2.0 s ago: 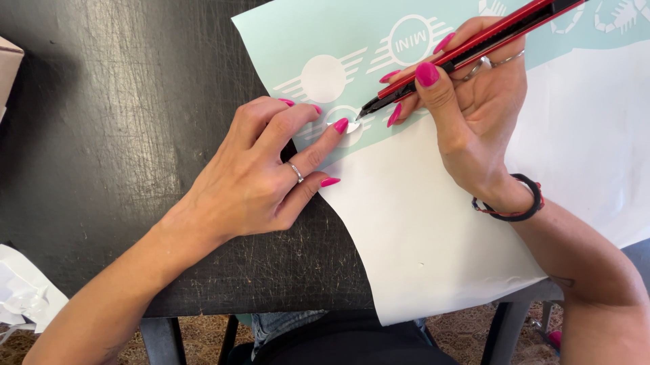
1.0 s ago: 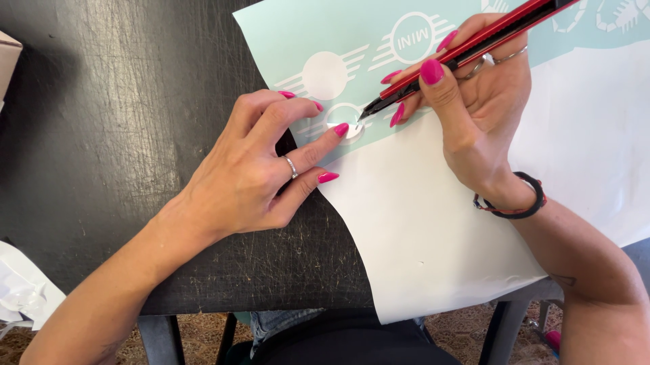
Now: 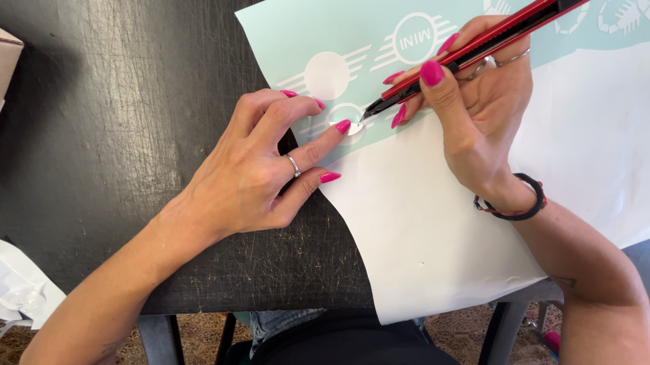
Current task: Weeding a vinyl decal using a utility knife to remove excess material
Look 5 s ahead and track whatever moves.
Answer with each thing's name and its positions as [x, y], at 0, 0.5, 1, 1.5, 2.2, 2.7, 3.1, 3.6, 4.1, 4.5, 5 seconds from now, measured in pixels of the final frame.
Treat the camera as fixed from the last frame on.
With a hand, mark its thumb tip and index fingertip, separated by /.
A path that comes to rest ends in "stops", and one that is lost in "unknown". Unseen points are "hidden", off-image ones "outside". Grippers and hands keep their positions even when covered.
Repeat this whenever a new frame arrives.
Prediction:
red and black utility knife: [477, 48] [475, 48] [477, 49] [479, 49] [481, 48] [482, 51] [479, 53] [479, 60] [476, 63] [475, 62] [471, 75]
small white vinyl scrap: [350, 129] [349, 127] [349, 128] [348, 128] [349, 133] [351, 132] [351, 131] [348, 135] [349, 133] [351, 137] [369, 143]
left hand: [330, 166]/[344, 124] [328, 170]/[340, 125] [329, 171]/[340, 126] [329, 172]/[340, 128] [328, 169]/[336, 138] [333, 157]/[341, 135] [331, 157]/[340, 130] [316, 136]/[345, 121] [322, 129]/[345, 113] [326, 137]/[329, 130] [364, 133]/[347, 131]
right hand: [425, 64]/[456, 48] [422, 66]/[452, 50] [418, 70]/[452, 49] [426, 65]/[456, 48] [426, 65]/[461, 47] [429, 66]/[466, 44] [429, 68]/[464, 47] [421, 80]/[452, 60] [418, 80]/[453, 61] [422, 76]/[456, 57] [427, 82]/[459, 70]

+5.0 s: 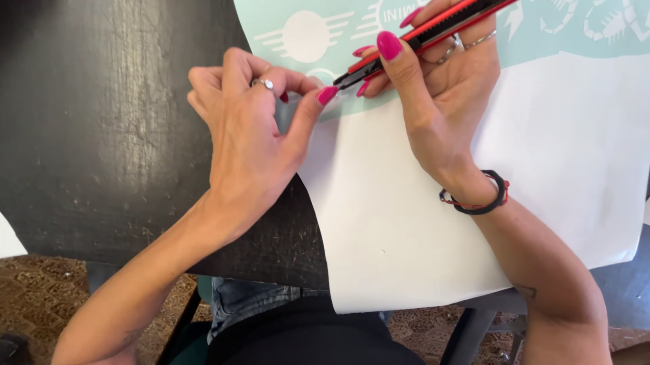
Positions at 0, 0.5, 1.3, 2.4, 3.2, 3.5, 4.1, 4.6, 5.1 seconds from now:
small white vinyl scrap: [329, 99] [342, 94] [331, 93] stops
left hand: [326, 89]/[313, 90] [331, 80]/[318, 92] [328, 77]/[309, 94] [324, 78]/[306, 89] stops
right hand: [387, 35]/[420, 26] [403, 28]/[436, 30] [406, 26]/[442, 31] [393, 27]/[435, 32] stops

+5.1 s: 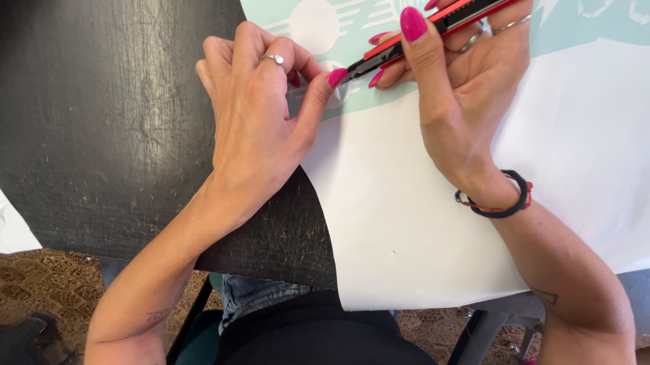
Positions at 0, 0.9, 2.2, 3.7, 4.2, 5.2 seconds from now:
red and black utility knife: [445, 20] [476, 6] [471, 5] [464, 8] [459, 10] [455, 12]
small white vinyl scrap: [335, 86] [329, 87] [325, 90] stops
left hand: [329, 70]/[310, 82] [322, 76]/[301, 84] [308, 84]/[300, 78] stops
right hand: [409, 18]/[456, 16] [407, 12]/[446, 5] [404, 16]/[444, 4] [401, 18]/[443, 5] [393, 22]/[440, 5] [390, 24]/[439, 5]

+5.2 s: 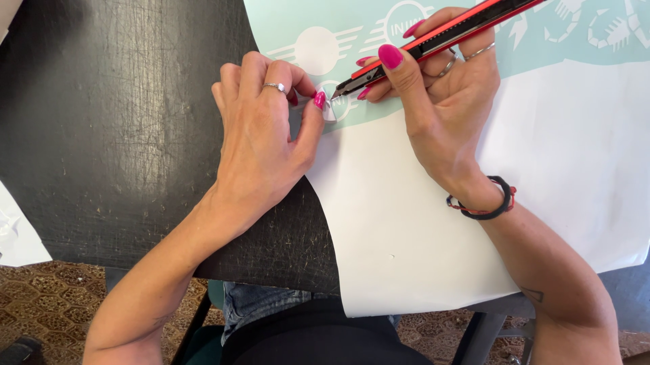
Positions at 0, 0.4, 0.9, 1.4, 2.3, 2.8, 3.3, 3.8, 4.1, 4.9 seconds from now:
red and black utility knife: [441, 40] [439, 40] [439, 40] [437, 37] [434, 40] [438, 38] [431, 42] [431, 41] [434, 43] [427, 46]
left hand: [310, 99]/[308, 96] [308, 102]/[306, 98] [308, 102]/[309, 99] [305, 107]/[305, 97] [305, 107]/[305, 97] [305, 108]/[304, 99] [304, 108]/[303, 98] [301, 109]/[301, 96] [314, 123]/[310, 91] [299, 121]/[304, 86]
right hand: [387, 49]/[427, 34] [387, 49]/[425, 39] [387, 49]/[425, 35] [383, 49]/[421, 35] [382, 52]/[420, 39] [386, 50]/[422, 37] [380, 52]/[418, 41] [378, 54]/[417, 39] [380, 54]/[418, 40] [378, 55]/[414, 45]

